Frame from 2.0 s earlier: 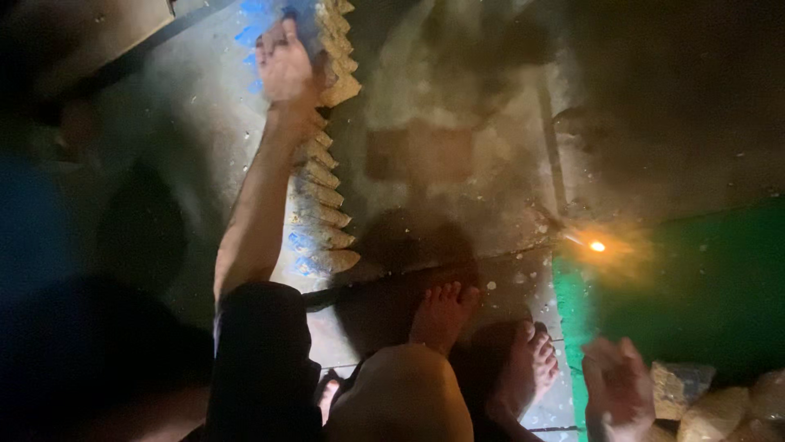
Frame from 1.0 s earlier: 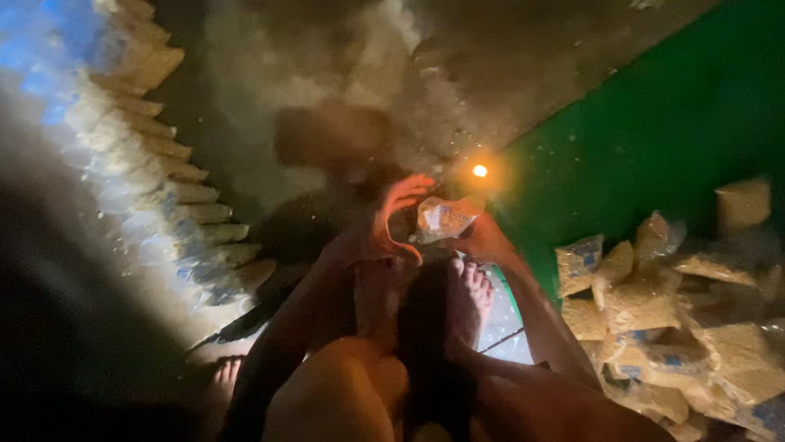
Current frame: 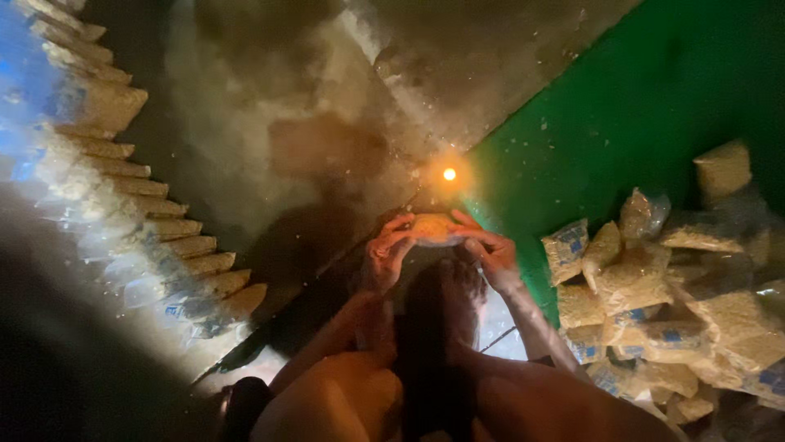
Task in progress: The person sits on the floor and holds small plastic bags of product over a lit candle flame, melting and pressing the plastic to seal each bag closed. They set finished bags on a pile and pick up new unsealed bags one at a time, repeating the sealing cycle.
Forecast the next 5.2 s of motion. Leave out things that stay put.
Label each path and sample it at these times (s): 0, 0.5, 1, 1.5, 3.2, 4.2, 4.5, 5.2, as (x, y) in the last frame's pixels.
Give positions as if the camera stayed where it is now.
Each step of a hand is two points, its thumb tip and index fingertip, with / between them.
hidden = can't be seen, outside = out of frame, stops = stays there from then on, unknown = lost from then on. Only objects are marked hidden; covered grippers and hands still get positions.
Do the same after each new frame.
small clear plastic bag of grain: (432, 228) (440, 230) (448, 244) (472, 232) (496, 208) (509, 215) (502, 225) hidden
left hand: (410, 243)/(416, 237) (430, 251)/(422, 223) (452, 252)/(448, 226) (452, 228)/(462, 215) (406, 264)/(413, 250) (488, 197)/(497, 193) (479, 214)/(483, 204) (378, 259)/(383, 242)
right hand: (467, 243)/(456, 235) (472, 227)/(463, 224) (454, 246)/(450, 218) (460, 217)/(462, 205) (505, 181)/(498, 173) (532, 193)/(527, 169) (527, 213)/(523, 203) (600, 329)/(587, 309)

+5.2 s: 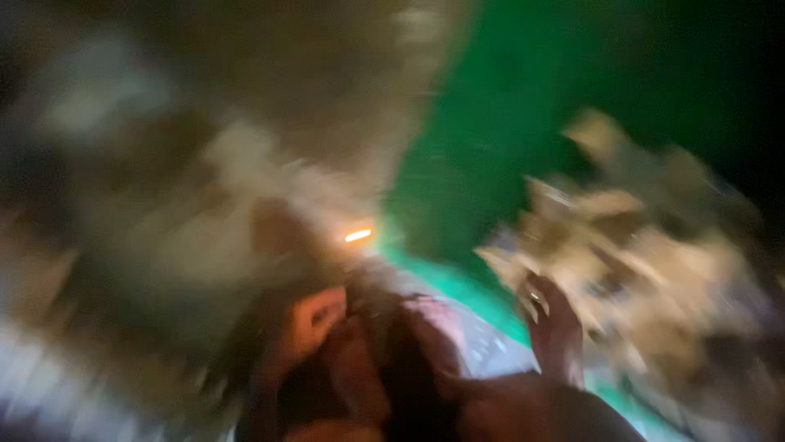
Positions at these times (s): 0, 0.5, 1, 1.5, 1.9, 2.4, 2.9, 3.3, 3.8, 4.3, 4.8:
small clear plastic bag of grain: hidden (51, 248) (325, 280) (385, 266) (391, 272) (392, 268) (404, 277) (400, 268) (400, 258) (397, 257) (402, 251)
left hand: (333, 308)/(334, 291) (12, 228)/outside (323, 300)/(320, 286) (375, 279)/(369, 255) (371, 277)/(374, 268) (387, 286)/(370, 265) (405, 283)/(396, 256) (392, 275)/(389, 251) (380, 258)/(386, 239) (387, 258)/(389, 238) (380, 248)/(392, 233)
right hand: (561, 305)/(546, 290) (440, 282)/(436, 273) (375, 316)/(354, 267) (406, 288)/(385, 245) (415, 262)/(403, 257) (422, 257)/(416, 256) (406, 274)/(397, 250) (394, 259)/(392, 244) (376, 240)/(377, 235) (393, 237)/(379, 223) (391, 224)/(394, 226)

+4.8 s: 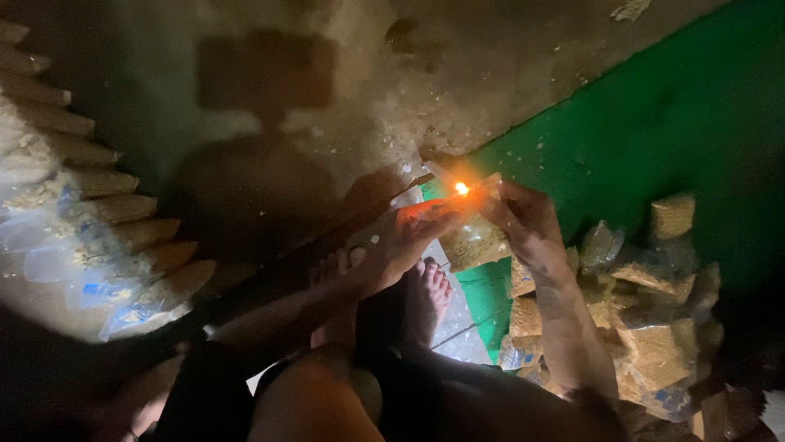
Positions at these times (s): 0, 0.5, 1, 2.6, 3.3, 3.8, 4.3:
small clear plastic bag of grain: (473, 233) (473, 227) (479, 227) (571, 371) hidden hidden hidden
small clear plastic bag of grain: hidden hidden hidden hidden outside (282, 152) (442, 222)
left hand: (452, 218)/(462, 204) (455, 210)/(462, 205) (466, 205)/(471, 206) (414, 308)/(426, 287) outside (249, 143)/(248, 125) (432, 242)/(435, 205)
right hand: (484, 204)/(485, 207) (489, 200)/(492, 200) (502, 206)/(500, 184) (576, 399)/(570, 388) (443, 266)/(438, 259) (426, 280)/(425, 252) (440, 244)/(435, 217)

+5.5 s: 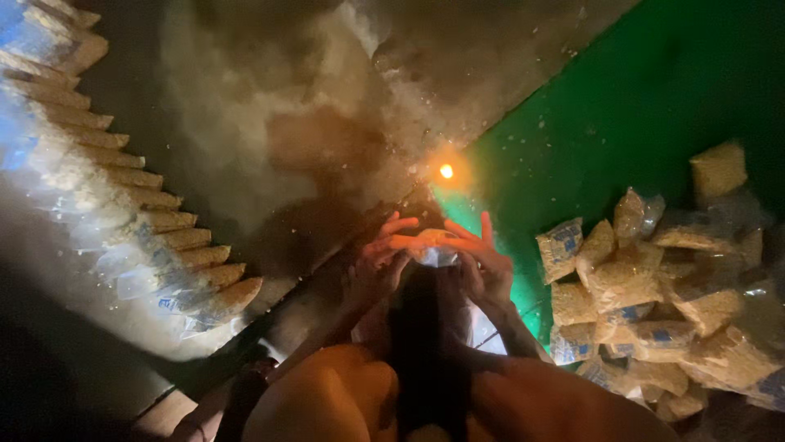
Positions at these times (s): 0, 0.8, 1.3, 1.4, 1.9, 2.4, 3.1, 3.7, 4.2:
small clear plastic bag of grain: (433, 247) (435, 237) (440, 233) (447, 234) (449, 250) (450, 247) (451, 230) (457, 219) (464, 216)
left hand: (408, 249)/(416, 245) (409, 234)/(414, 231) (429, 251)/(426, 228) (441, 265)/(443, 234) (452, 265)/(446, 231) (459, 258)/(453, 229) (437, 213)/(444, 209) (441, 207)/(445, 199) (448, 199)/(460, 192)
right hand: (471, 243)/(456, 236) (467, 236)/(456, 224) (469, 231)/(461, 229) (470, 232)/(464, 222) (452, 253)/(446, 226) (454, 249)/(449, 212) (442, 197)/(439, 190) (461, 188)/(456, 175) (473, 185)/(468, 171)

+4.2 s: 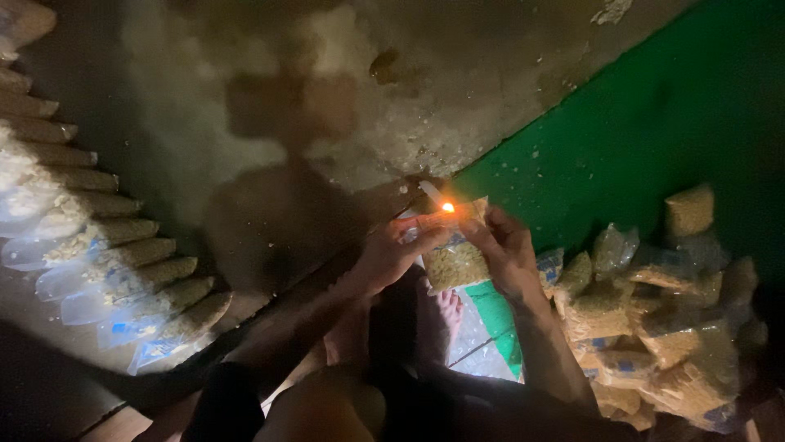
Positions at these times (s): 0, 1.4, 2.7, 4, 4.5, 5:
small clear plastic bag of grain: (455, 254) (477, 254) (482, 351) (481, 320) stops
small clear plastic bag of grain: hidden hidden hidden hidden (282, 237) (425, 251)
left hand: (441, 234)/(452, 225) (473, 225)/(477, 224) (451, 331)/(460, 318) unknown
right hand: (469, 226)/(463, 209) (505, 232)/(496, 213) (523, 365)/(515, 356) (455, 348)/(456, 338) (411, 340)/(416, 301) (415, 277)/(412, 232)

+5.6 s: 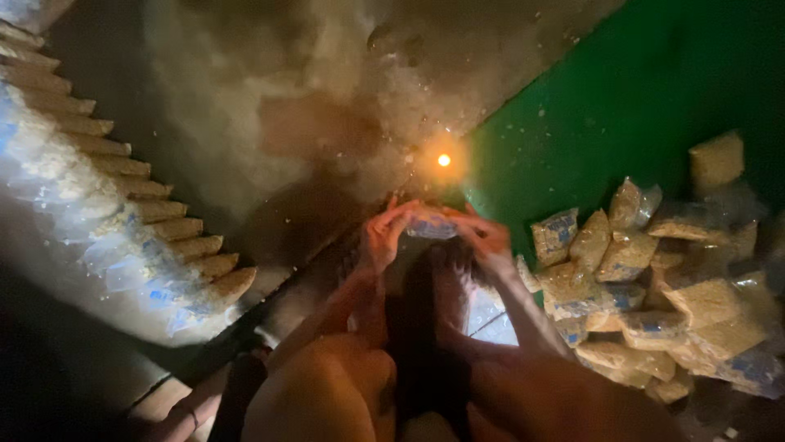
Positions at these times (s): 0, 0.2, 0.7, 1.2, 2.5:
small clear plastic bag of grain: (430, 222) (437, 221) (438, 225) (442, 235) (458, 199)
left hand: (407, 215)/(417, 210) (408, 222)/(414, 220) (435, 243)/(440, 212) (443, 243)/(441, 210) (442, 190)/(450, 181)
right hand: (458, 226)/(450, 217) (466, 224)/(455, 222) (457, 227)/(460, 199) (451, 229)/(446, 209) (464, 171)/(457, 161)

